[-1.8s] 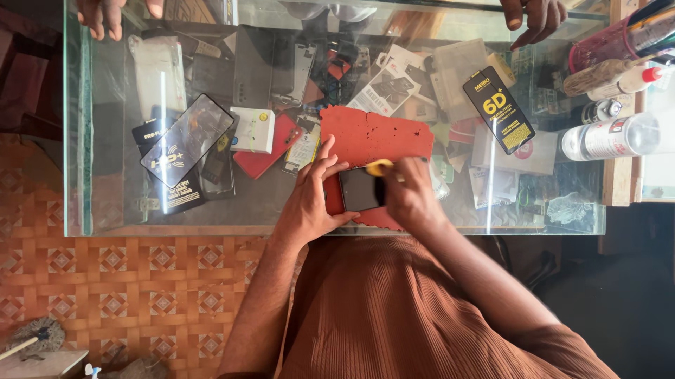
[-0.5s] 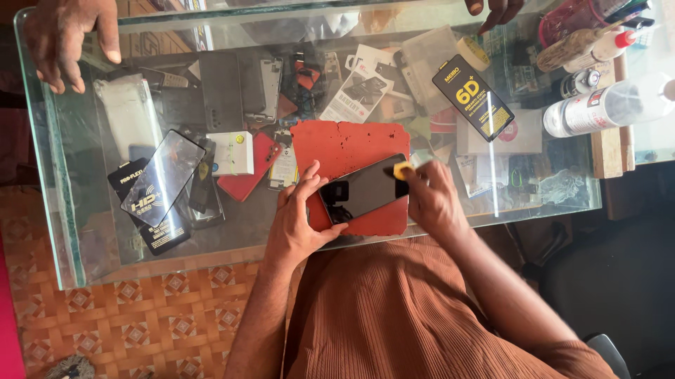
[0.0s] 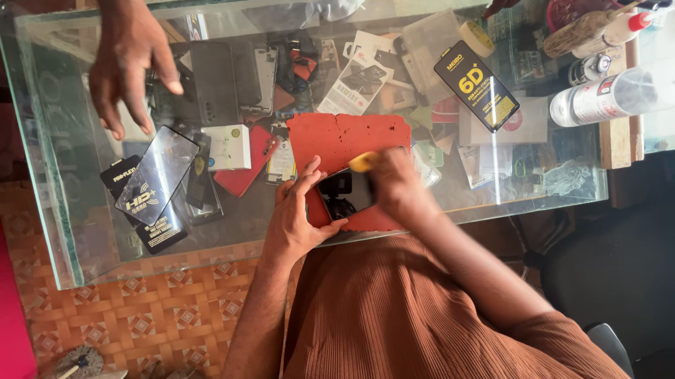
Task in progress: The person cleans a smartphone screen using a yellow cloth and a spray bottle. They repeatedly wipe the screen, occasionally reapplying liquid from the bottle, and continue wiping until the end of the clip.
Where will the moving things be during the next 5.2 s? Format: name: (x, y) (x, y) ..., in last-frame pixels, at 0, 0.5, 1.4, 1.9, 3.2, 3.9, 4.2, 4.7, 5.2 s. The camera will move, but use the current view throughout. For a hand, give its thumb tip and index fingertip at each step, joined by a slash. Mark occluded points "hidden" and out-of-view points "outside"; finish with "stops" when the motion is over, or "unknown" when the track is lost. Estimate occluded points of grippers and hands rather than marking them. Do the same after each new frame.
black smartphone: (359, 189) (364, 187) (376, 180) (369, 181) (370, 181) (372, 184) (371, 185) (354, 193) (365, 182)
yellow cloth: (363, 162) (345, 175) (319, 182) (324, 218) (325, 216) (344, 184) (351, 174) (360, 159) (417, 162)
right hand: (374, 176)/(368, 169) (360, 187)/(349, 172) (341, 200)/(326, 183) (348, 224)/(332, 213) (339, 222)/(326, 209) (346, 195)/(345, 185) (353, 188)/(357, 185) (366, 174)/(365, 173) (418, 172)/(414, 159)

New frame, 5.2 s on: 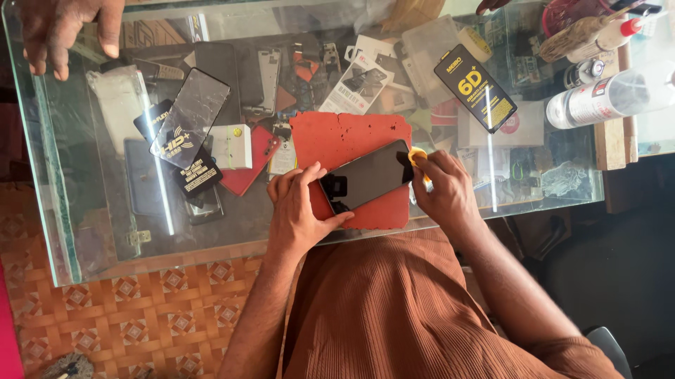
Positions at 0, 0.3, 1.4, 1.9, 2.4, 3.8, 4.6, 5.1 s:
black smartphone: (366, 177) (366, 180) (352, 162) (350, 162) (355, 161) (354, 162) (351, 166) (307, 182)
yellow cloth: (418, 158) (399, 145) (411, 155) (391, 145) (382, 161) (372, 175) (366, 186) (353, 189)
left hand: (351, 216)/(316, 163) (351, 216)/(316, 166) (348, 204)/(309, 170) (347, 207)/(312, 174) (350, 206)/(315, 180) (354, 212)/(312, 180) (351, 212)/(313, 182) (307, 224)/(270, 206)
right hand: (418, 167)/(414, 154) (409, 165)/(402, 150) (411, 165)/(410, 154) (390, 162)/(390, 155) (387, 167)/(384, 155) (374, 187)/(375, 184) (372, 191)/(369, 184) (357, 203)/(355, 191)

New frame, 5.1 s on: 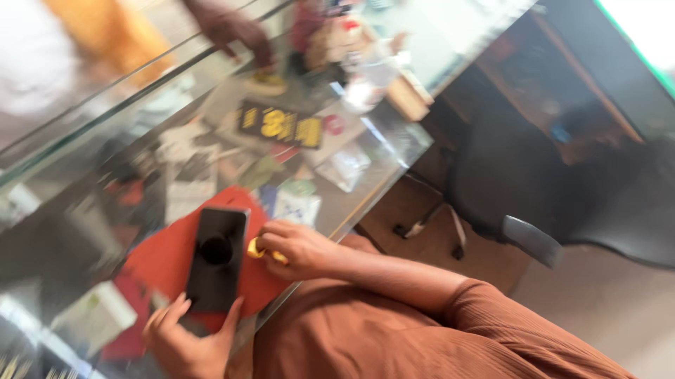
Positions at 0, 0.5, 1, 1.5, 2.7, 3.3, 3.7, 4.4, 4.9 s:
black smartphone: (217, 260) (200, 278) (263, 202) stops
yellow cloth: (259, 249) (232, 274) (302, 231) (296, 218) (276, 196) (279, 197) (287, 196) (278, 211) (280, 216)
clear plastic spray bottle: (371, 76) (371, 76) (371, 76) (371, 76) (330, 252) (337, 249) (338, 248) (401, 162) (452, 77)
left hand: (236, 299)/(185, 305) (217, 311)/(173, 302) (289, 240)/(284, 228) (294, 237)/(272, 207) (270, 225)/(245, 189) (276, 224)/(252, 187) (282, 224)/(259, 187) (280, 219)/(250, 197) (258, 223)/(263, 209)
right hand: (270, 259)/(262, 251) (237, 285)/(239, 271) (313, 216)/(308, 215) (340, 182)/(348, 157) (319, 246)/(294, 184) (318, 245)/(295, 190) (320, 248)/(303, 192) (391, 141)/(433, 96) (442, 60)/(516, 16)

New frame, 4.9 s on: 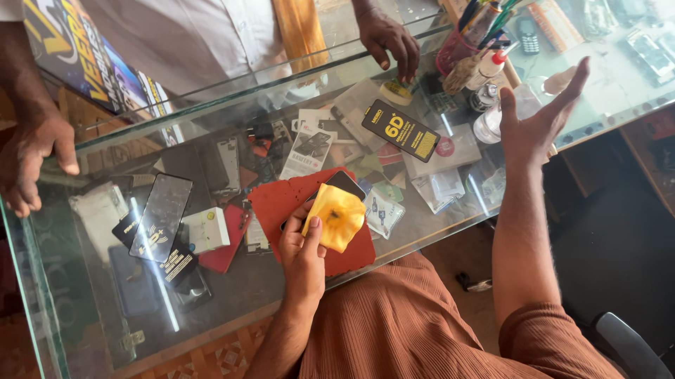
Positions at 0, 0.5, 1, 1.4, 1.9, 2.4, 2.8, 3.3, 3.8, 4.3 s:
black smartphone: (340, 187) (340, 187) (310, 218) stops
yellow cloth: (334, 217) (336, 231) (335, 220) (348, 224) (320, 244) (308, 248) (301, 233) (286, 237) (304, 218) (294, 247)
left hand: (315, 219)/(320, 208) (326, 222)/(328, 211) (306, 261)/(262, 227) (304, 260)/(262, 228) (293, 261)/(265, 229) (297, 262)/(260, 229) (300, 256)/(252, 227) (302, 258)/(254, 227) stops
right hand: (509, 101)/(591, 70) (347, 233)/(355, 222) (345, 231)/(329, 225) (347, 245)/(334, 233) (330, 263)/(316, 250) (320, 260)/(305, 250) (303, 240)/(290, 229) (307, 248)/(288, 240) (303, 238)/(291, 227) (305, 247)/(297, 236)

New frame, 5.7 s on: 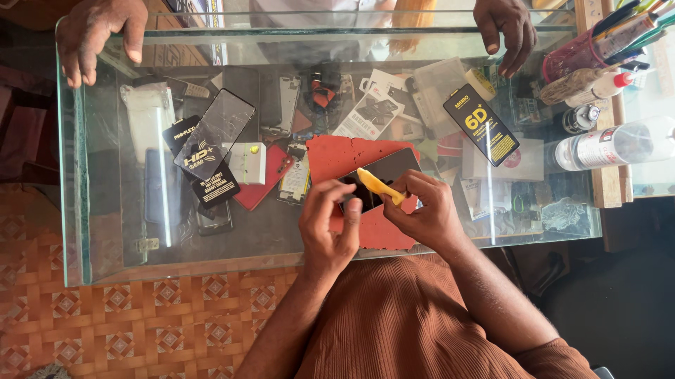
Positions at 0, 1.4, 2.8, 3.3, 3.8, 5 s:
yellow cloth: (379, 186) (364, 175) (336, 198) (340, 202) (349, 171) (397, 183)
left hand: (354, 200)/(351, 186) (355, 217)/(322, 177) (354, 218)/(316, 174) (354, 219)/(315, 172) (352, 220)/(319, 173) (355, 223)/(321, 177)
right hand: (385, 200)/(391, 196) (376, 194)/(365, 183) (365, 207)/(348, 200) (362, 206)/(339, 199) (361, 194)/(343, 182) (396, 203)/(390, 190)

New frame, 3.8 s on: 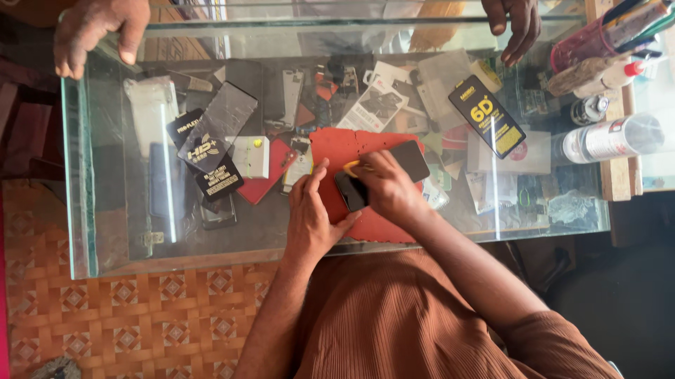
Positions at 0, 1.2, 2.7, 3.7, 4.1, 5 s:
yellow cloth: (352, 167) (401, 179) (428, 163) (423, 147) (416, 139) (351, 182)
right hand: (364, 190)/(346, 178) (400, 200)/(393, 186) (445, 185)/(431, 166) (436, 171)/(422, 147) (427, 165)/(415, 141) (372, 201)/(358, 183)

